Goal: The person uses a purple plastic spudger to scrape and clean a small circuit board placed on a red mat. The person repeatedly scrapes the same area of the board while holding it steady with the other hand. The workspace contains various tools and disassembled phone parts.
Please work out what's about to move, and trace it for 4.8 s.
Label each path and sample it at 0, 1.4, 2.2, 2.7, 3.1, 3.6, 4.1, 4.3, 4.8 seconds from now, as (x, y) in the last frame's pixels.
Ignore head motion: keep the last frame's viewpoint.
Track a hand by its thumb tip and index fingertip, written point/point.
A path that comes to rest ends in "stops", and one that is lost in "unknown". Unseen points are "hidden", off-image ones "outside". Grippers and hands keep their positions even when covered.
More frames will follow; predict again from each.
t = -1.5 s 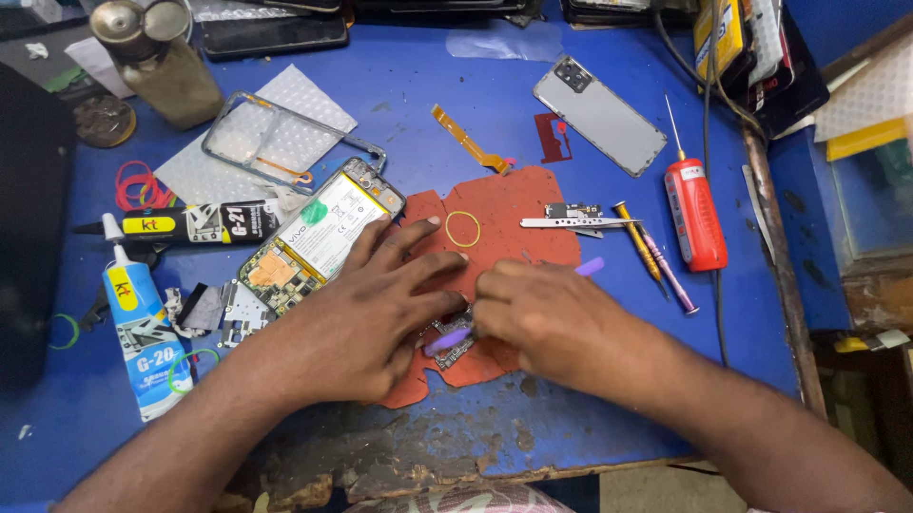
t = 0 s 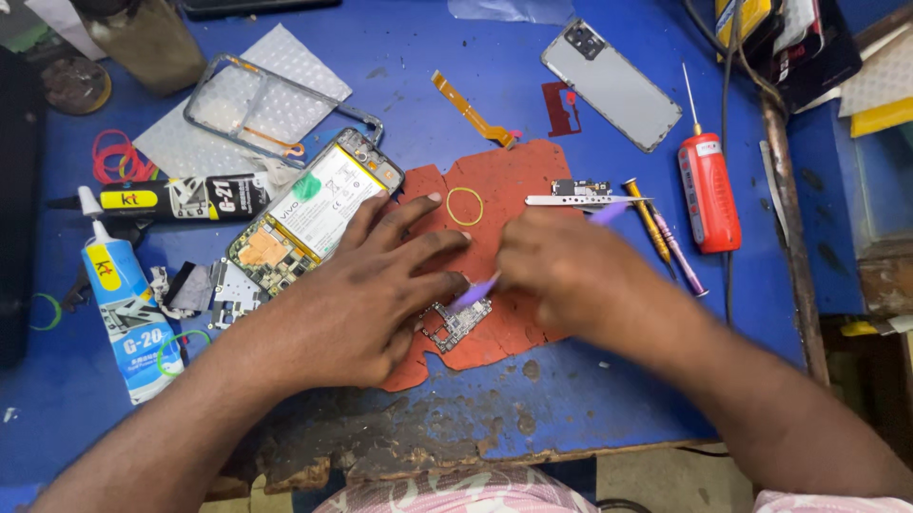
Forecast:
purple plastic brush-like spudger: (538, 256) (520, 282) (551, 246) (519, 283) (541, 260) (527, 277) (551, 250) (523, 283) (550, 250)
right hand: (530, 301)/(511, 286) (526, 320)/(506, 311) (543, 276)/(521, 265) (533, 330)/(505, 311) (523, 300)/(518, 284) (531, 318)/(505, 306) (549, 285)/(526, 272) (529, 320)/(508, 308) (545, 287)/(523, 272)

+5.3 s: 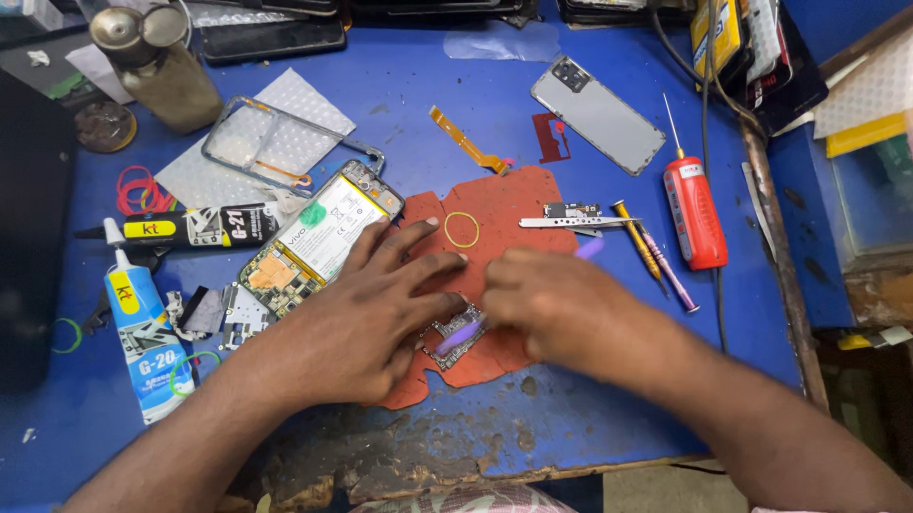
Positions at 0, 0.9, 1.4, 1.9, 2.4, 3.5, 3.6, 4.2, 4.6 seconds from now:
purple plastic brush-like spudger: (519, 296) (518, 305) (547, 273) (521, 302) (535, 272) (508, 297) (531, 274) (515, 295) (542, 260)
right hand: (532, 337)/(501, 325) (527, 344)/(502, 334) (538, 311)/(525, 299) (531, 344)/(505, 332) (516, 312)/(507, 301) (512, 333)/(493, 321) (526, 297)/(511, 295) (529, 339)/(498, 317) (529, 292)/(514, 282)

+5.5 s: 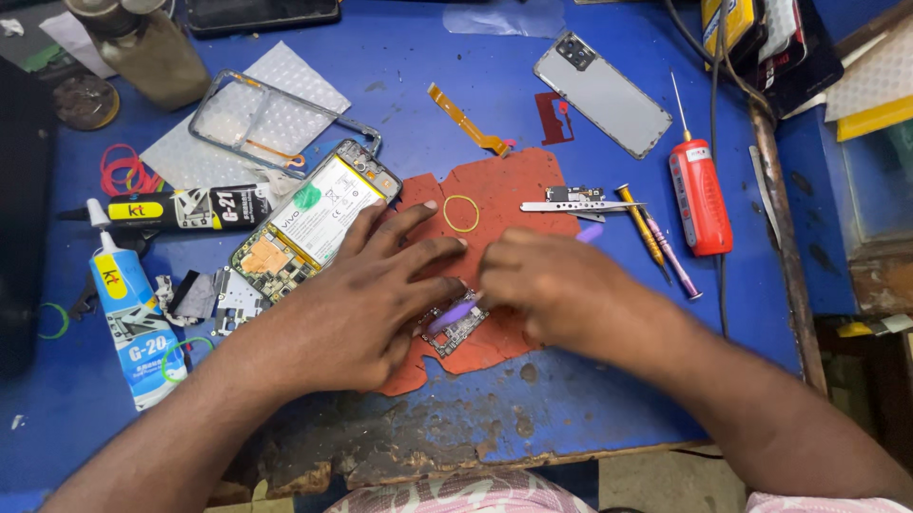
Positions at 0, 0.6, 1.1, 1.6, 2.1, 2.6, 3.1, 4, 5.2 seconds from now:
purple plastic brush-like spudger: (516, 279) (510, 291) (545, 250) (513, 286) (545, 251) (516, 286) (538, 261) (537, 262) (517, 286)
right hand: (530, 321)/(497, 305) (513, 328)/(497, 317) (539, 275)/(518, 272) (518, 324)/(497, 312) (538, 282)/(516, 271) (525, 328)/(498, 311) (514, 303)/(513, 285) (523, 291)/(515, 282) (524, 318)/(502, 311)

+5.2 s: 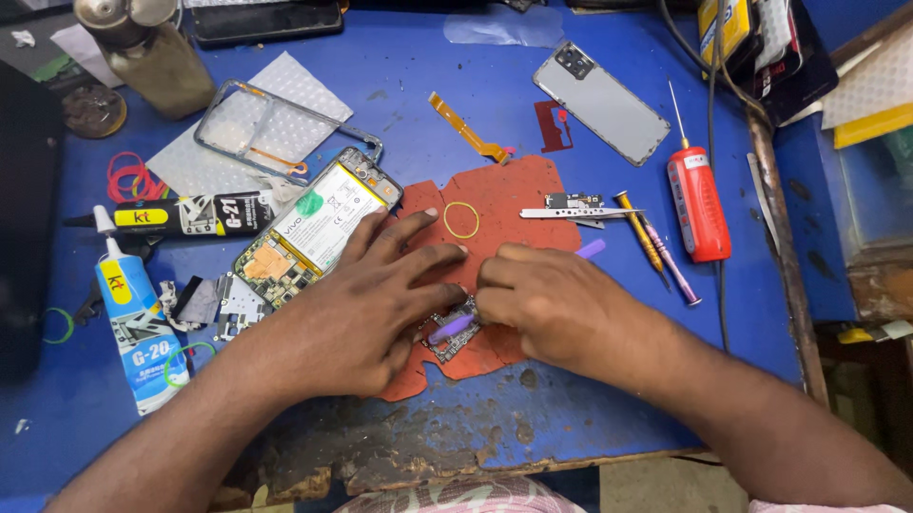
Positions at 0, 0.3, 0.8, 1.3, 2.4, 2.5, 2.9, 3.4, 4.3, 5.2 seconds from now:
purple plastic brush-like spudger: (516, 292) (527, 277) (539, 260) (511, 296) (545, 257) (536, 265) (515, 292) (548, 254) (526, 281) (515, 296)
right hand: (524, 324)/(501, 317) (528, 321)/(500, 306) (537, 293)/(510, 284) (518, 339)/(497, 322) (538, 294)/(517, 281) (513, 302)/(509, 289) (522, 327)/(499, 318) (544, 287)/(520, 279) (532, 335)/(503, 311) (518, 327)/(497, 320)

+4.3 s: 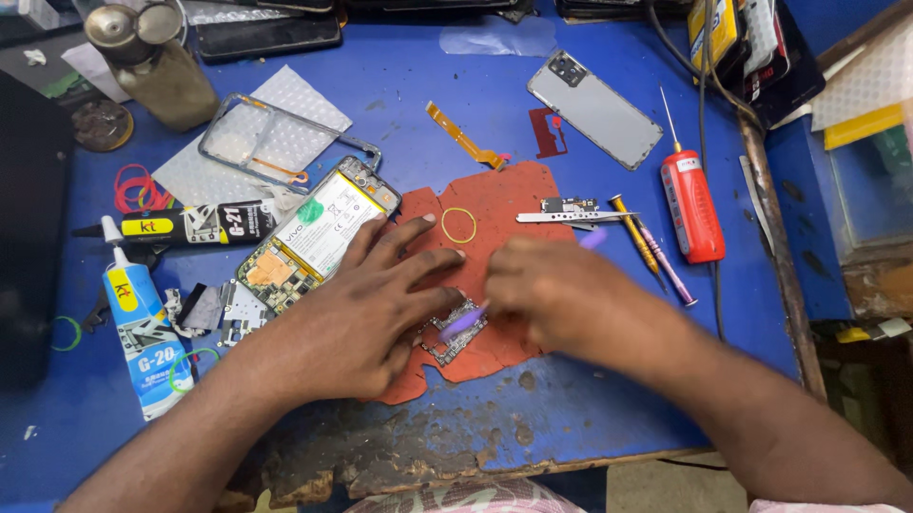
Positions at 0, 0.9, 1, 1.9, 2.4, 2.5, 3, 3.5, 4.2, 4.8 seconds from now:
purple plastic brush-like spudger: (524, 285) (513, 300) (532, 275) (512, 298) (538, 265) (512, 297) (538, 267) (516, 297) (517, 297) (512, 302)
right hand: (530, 338)/(502, 315) (517, 330)/(496, 324) (516, 317)/(510, 304) (517, 333)/(493, 323) (527, 293)/(510, 285) (521, 339)/(497, 323) (534, 299)/(516, 287) (522, 332)/(495, 322) (529, 330)/(501, 321) (518, 335)/(500, 329)

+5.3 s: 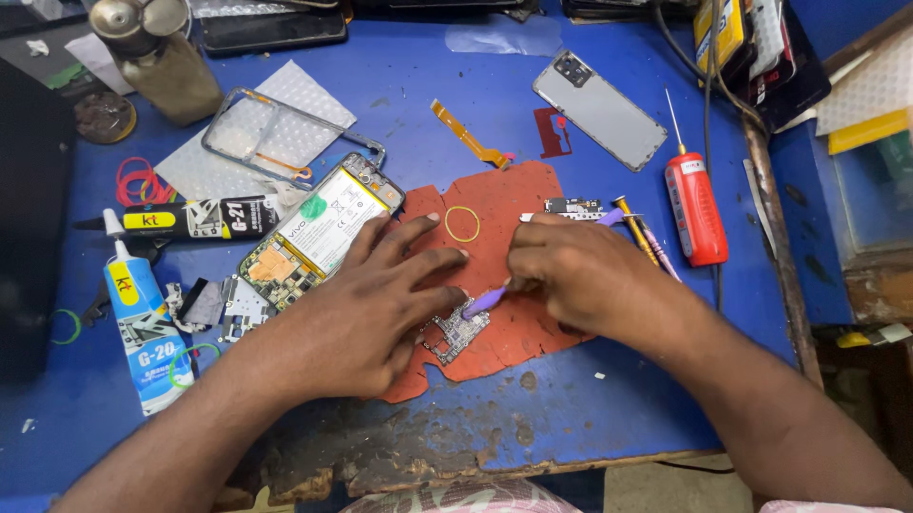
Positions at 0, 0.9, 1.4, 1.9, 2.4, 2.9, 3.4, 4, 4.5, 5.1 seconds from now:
purple plastic brush-like spudger: (546, 262) (528, 283) (528, 282) (534, 273) (519, 292) (546, 261) (516, 301) (521, 289) (534, 277) (527, 287)
right hand: (534, 287)/(516, 283) (535, 324)/(508, 311) (532, 335)/(502, 308) (512, 311)/(514, 299) (525, 332)/(497, 318) (542, 293)/(520, 283) (524, 339)/(505, 328) (528, 327)/(498, 314) (521, 317)/(516, 301) (541, 329)/(507, 314)

